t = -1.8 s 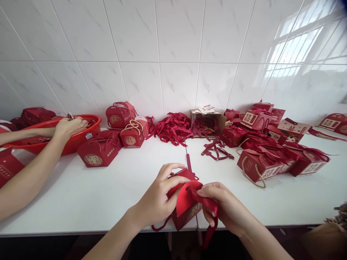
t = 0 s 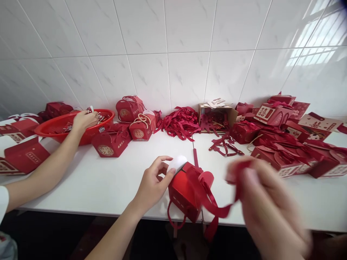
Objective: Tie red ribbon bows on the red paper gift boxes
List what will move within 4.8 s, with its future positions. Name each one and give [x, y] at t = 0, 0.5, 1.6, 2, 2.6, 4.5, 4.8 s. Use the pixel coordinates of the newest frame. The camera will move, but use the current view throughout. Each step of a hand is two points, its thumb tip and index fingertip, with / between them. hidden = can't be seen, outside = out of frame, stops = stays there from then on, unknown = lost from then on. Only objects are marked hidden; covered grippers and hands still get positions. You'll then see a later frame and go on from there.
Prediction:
red gift box with red cord handles: [187, 192] [193, 199] [194, 195] [195, 194] [201, 192] stops
red satin ribbon: [210, 202] [203, 193] [206, 185] [205, 180] [208, 181] stops
left hand: [175, 169]/[173, 162] [181, 176]/[177, 166] [187, 175]/[182, 183] [184, 177]/[173, 189] [172, 195]/[177, 196] [183, 179]/[186, 171] [181, 180]/[180, 169]
right hand: [226, 176]/[220, 185] [185, 170]/[192, 180] [211, 183]/[221, 197] [221, 174]/[234, 182] [233, 192]/[231, 199] [241, 202]/[249, 190] [255, 184]/[257, 176]

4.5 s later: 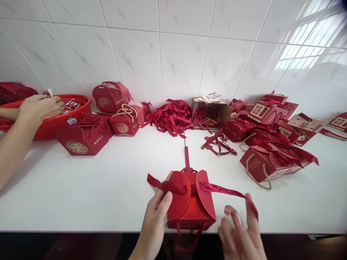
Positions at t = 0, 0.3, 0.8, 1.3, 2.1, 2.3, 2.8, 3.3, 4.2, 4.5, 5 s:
red satin ribbon: [204, 187] [203, 188] [200, 188] [202, 189] [222, 193] [222, 205] [223, 215] [206, 141] [191, 184] [193, 187] [193, 188]
left hand: [172, 188]/[176, 176] [168, 188]/[169, 173] [139, 178]/[145, 174] [131, 180]/[137, 174] [174, 109]/[179, 105] [182, 89]/[192, 98] [196, 105]/[200, 137] [195, 139]/[192, 166] [126, 181]/[116, 200] [158, 178]/[157, 176] [179, 187]/[165, 185]
right hand: [238, 213]/[244, 196] [256, 194]/[256, 183] [242, 188]/[237, 184] [246, 188]/[241, 185] [251, 110]/[238, 105] [250, 98]/[233, 107] [232, 97]/[221, 115] [216, 140]/[193, 141] [267, 190]/[268, 204] [250, 184]/[240, 178] [215, 185]/[216, 175]

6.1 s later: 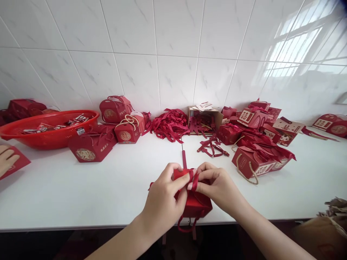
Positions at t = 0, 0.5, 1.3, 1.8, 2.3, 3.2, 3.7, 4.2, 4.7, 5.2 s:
red gift box with red cord handles: [194, 196] [195, 201] [195, 195] [195, 199] [213, 158] [232, 114] stops
red satin ribbon: [193, 181] [196, 184] [195, 192] [192, 194] [211, 161] [239, 113] stops
red gift box with cream label: [12, 160] [12, 160] [12, 160] [12, 160] [12, 160] [117, 136] [154, 153] [154, 152] [156, 151] [150, 147]
bunch of dark red handle straps: [213, 147] [213, 147] [213, 147] [213, 147] [213, 147] [213, 147] [213, 147] [213, 147] [209, 144] [204, 144]
left hand: [183, 183]/[194, 178] [187, 184]/[198, 189] [179, 182]/[173, 191] [169, 179]/[169, 189] [157, 170]/[158, 158] [124, 139]/[106, 131] [147, 172]/[149, 146] [145, 171]/[144, 146] [147, 169]/[144, 144] [146, 165]/[145, 143]
right hand: [188, 185]/[189, 188] [203, 190]/[207, 185] [212, 185]/[216, 187] [214, 216]/[206, 172] unknown

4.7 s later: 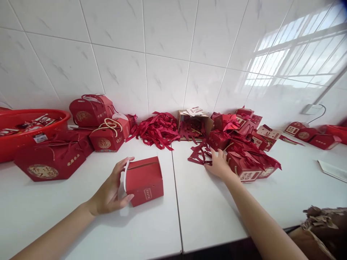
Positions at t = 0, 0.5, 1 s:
bunch of dark red handle straps: [201, 154] [195, 153] [199, 161]
left hand: [131, 190]/[128, 160] [129, 185]/[129, 157] [130, 183]/[126, 156]
right hand: [207, 166]/[212, 151] [202, 160]/[193, 147] [200, 161]/[200, 159]

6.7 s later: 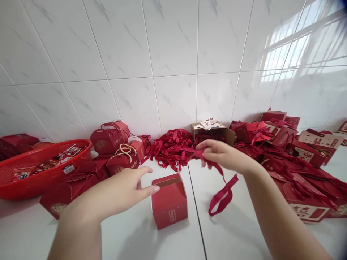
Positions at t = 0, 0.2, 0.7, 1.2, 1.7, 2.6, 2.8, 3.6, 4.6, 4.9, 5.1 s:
red satin ribbon: [223, 193] [220, 200] [217, 201] [218, 201] [216, 201] [215, 202] [216, 202] [218, 202] [200, 192] [209, 187] [210, 200]
right hand: [204, 156]/[200, 151] [192, 177]/[193, 179] [188, 181]/[194, 183] [191, 180]/[196, 180] [189, 180]/[194, 181] [190, 181]/[194, 183] [190, 183]/[193, 186] [194, 181]/[199, 182] [204, 158]/[199, 166] [250, 158]/[248, 181] [220, 171]/[231, 188]

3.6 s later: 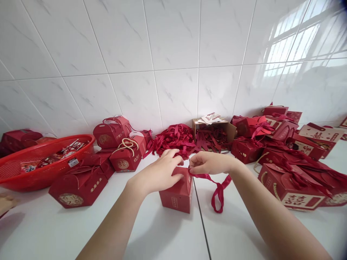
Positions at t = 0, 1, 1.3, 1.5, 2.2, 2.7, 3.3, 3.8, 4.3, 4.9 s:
red satin ribbon: [218, 191] [202, 178] [210, 172] [211, 186] [195, 188] [193, 188] [186, 183] [177, 175] [191, 177] [185, 178]
left hand: [180, 174]/[182, 171] [168, 143]/[170, 140] [172, 166]/[167, 167] [174, 170]/[171, 167] [168, 168]/[172, 156] unknown
right hand: [194, 172]/[200, 173] [205, 147]/[201, 155] [250, 143]/[247, 165] [221, 159]/[230, 175] [179, 168]/[184, 176] [178, 171]/[185, 178] [178, 173]/[188, 176] [177, 169]/[183, 174] [194, 169]/[206, 182] [193, 181]/[205, 185]

